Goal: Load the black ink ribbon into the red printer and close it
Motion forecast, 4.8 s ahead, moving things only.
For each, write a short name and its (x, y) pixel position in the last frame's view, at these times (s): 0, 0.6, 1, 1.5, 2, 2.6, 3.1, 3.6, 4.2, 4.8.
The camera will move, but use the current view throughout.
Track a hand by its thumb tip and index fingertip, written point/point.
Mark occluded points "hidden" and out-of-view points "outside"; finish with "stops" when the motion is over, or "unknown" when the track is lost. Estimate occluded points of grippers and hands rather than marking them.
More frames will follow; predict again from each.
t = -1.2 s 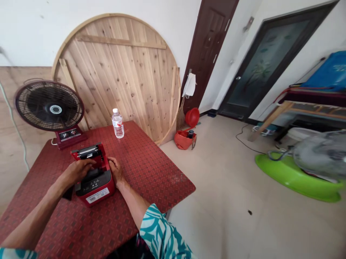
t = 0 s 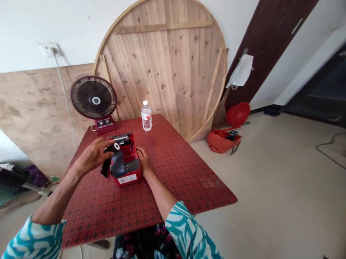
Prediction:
black ribbon roll with white core: (114, 148) (90, 157) (97, 163) (95, 158) stops
black ribbon roll with white core: (107, 152) (107, 152) (107, 152) (107, 152) (107, 152) (107, 152) (106, 151) (120, 152) (124, 156) (126, 159)
left hand: (113, 152)/(115, 145) (92, 160)/(93, 156) (101, 163)/(103, 161) (93, 155)/(94, 153) (92, 157)/(92, 154) (94, 154)/(94, 150) (107, 153)/(105, 149) (124, 157)/(123, 151) (128, 157)/(128, 157) (124, 165)/(126, 165)

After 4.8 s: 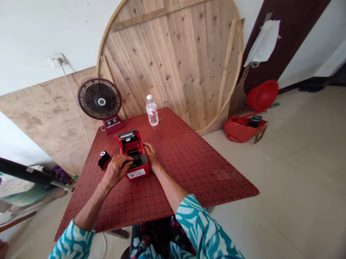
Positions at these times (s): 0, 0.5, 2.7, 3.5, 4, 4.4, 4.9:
black ribbon roll with white core: (134, 155) (134, 156) (134, 156) (133, 156) (109, 148) (117, 152) (116, 151)
left hand: (132, 162)/(134, 161) (132, 170)/(134, 167) (124, 166)/(124, 151) (136, 159)/(138, 157) (111, 151)/(113, 145) (120, 153)/(119, 150) (104, 158)/(104, 154)
right hand: (145, 146)/(142, 143) (139, 130)/(137, 130) unknown

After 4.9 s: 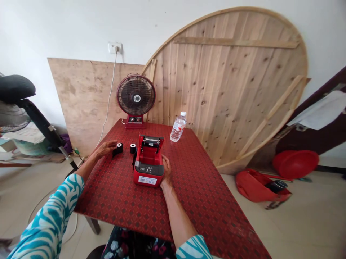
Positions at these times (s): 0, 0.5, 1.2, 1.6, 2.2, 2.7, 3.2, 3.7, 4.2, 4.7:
black ribbon roll with white core: (119, 147) (122, 146) (137, 162) (135, 162) (146, 157) (147, 159) (148, 160) (148, 160) (149, 157) (147, 159)
left hand: (119, 147)/(119, 143) (123, 148)/(125, 141) (139, 161)/(146, 147) (138, 159)/(148, 148) (148, 158)/(153, 155) (151, 159)/(152, 159) (150, 162)/(151, 165) (151, 162)/(151, 164) (152, 173)/(153, 176) (149, 179)/(155, 177)
right hand: (163, 158)/(160, 156) (162, 158)/(159, 155) (162, 158)/(159, 154) (162, 157)/(159, 154) (162, 158)/(159, 154) (162, 158)/(159, 154) (162, 159)/(159, 155) (162, 159)/(159, 155) (162, 159)/(160, 155) (166, 145)/(160, 146)

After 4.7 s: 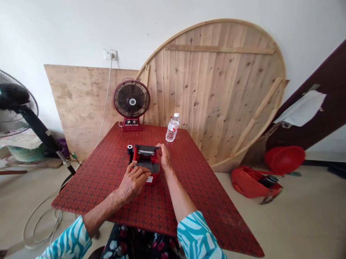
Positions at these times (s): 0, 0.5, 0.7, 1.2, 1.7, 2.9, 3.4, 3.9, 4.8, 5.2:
left hand: (146, 176)/(152, 174) (136, 154)/(134, 148) (136, 156)/(134, 147) (130, 154)/(131, 155) (135, 162)/(134, 156) (134, 161)/(135, 153) (133, 159)/(134, 152) (129, 160)/(129, 155) (121, 164)/(124, 161) (126, 160)/(131, 157)
right hand: (161, 145)/(156, 146) (157, 155)/(156, 151) stops

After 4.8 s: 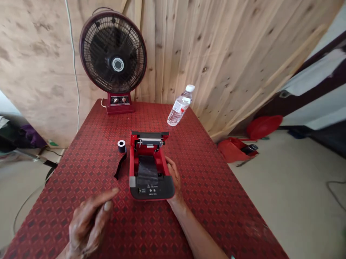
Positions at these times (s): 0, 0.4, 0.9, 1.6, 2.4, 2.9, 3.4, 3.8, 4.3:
black ribbon roll with white core: (147, 164) (147, 164) (147, 164) (141, 160) (101, 142) (107, 153) stops
black ribbon roll with white core: (122, 146) (122, 146) (122, 146) (122, 146) (122, 146) (122, 146) (118, 141) (148, 162) (141, 161)
left hand: (107, 200)/(112, 189) (116, 181)/(124, 174) (136, 158)/(140, 156) (146, 162)/(148, 162) (107, 148)/(100, 135) (110, 148)/(108, 139) (119, 146)/(114, 139) (148, 169)/(149, 158) (148, 164)/(148, 163)

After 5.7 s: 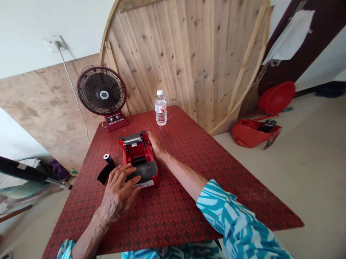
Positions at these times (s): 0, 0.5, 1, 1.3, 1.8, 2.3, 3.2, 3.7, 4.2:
black ribbon roll with white core: (138, 160) (138, 160) (138, 160) (138, 160) (138, 160) (138, 160) (140, 158) (141, 155) (114, 147)
left hand: (138, 184)/(142, 178) (123, 156)/(122, 147) (128, 160)/(123, 147) (126, 164)/(125, 151) (128, 170)/(125, 149) (128, 169)/(126, 152) (141, 158)/(145, 158) (138, 159)/(143, 151) (113, 148)/(111, 143)
right hand: (149, 130)/(142, 136) (149, 150)/(147, 143) (151, 151)/(148, 143) (155, 149)/(150, 143) stops

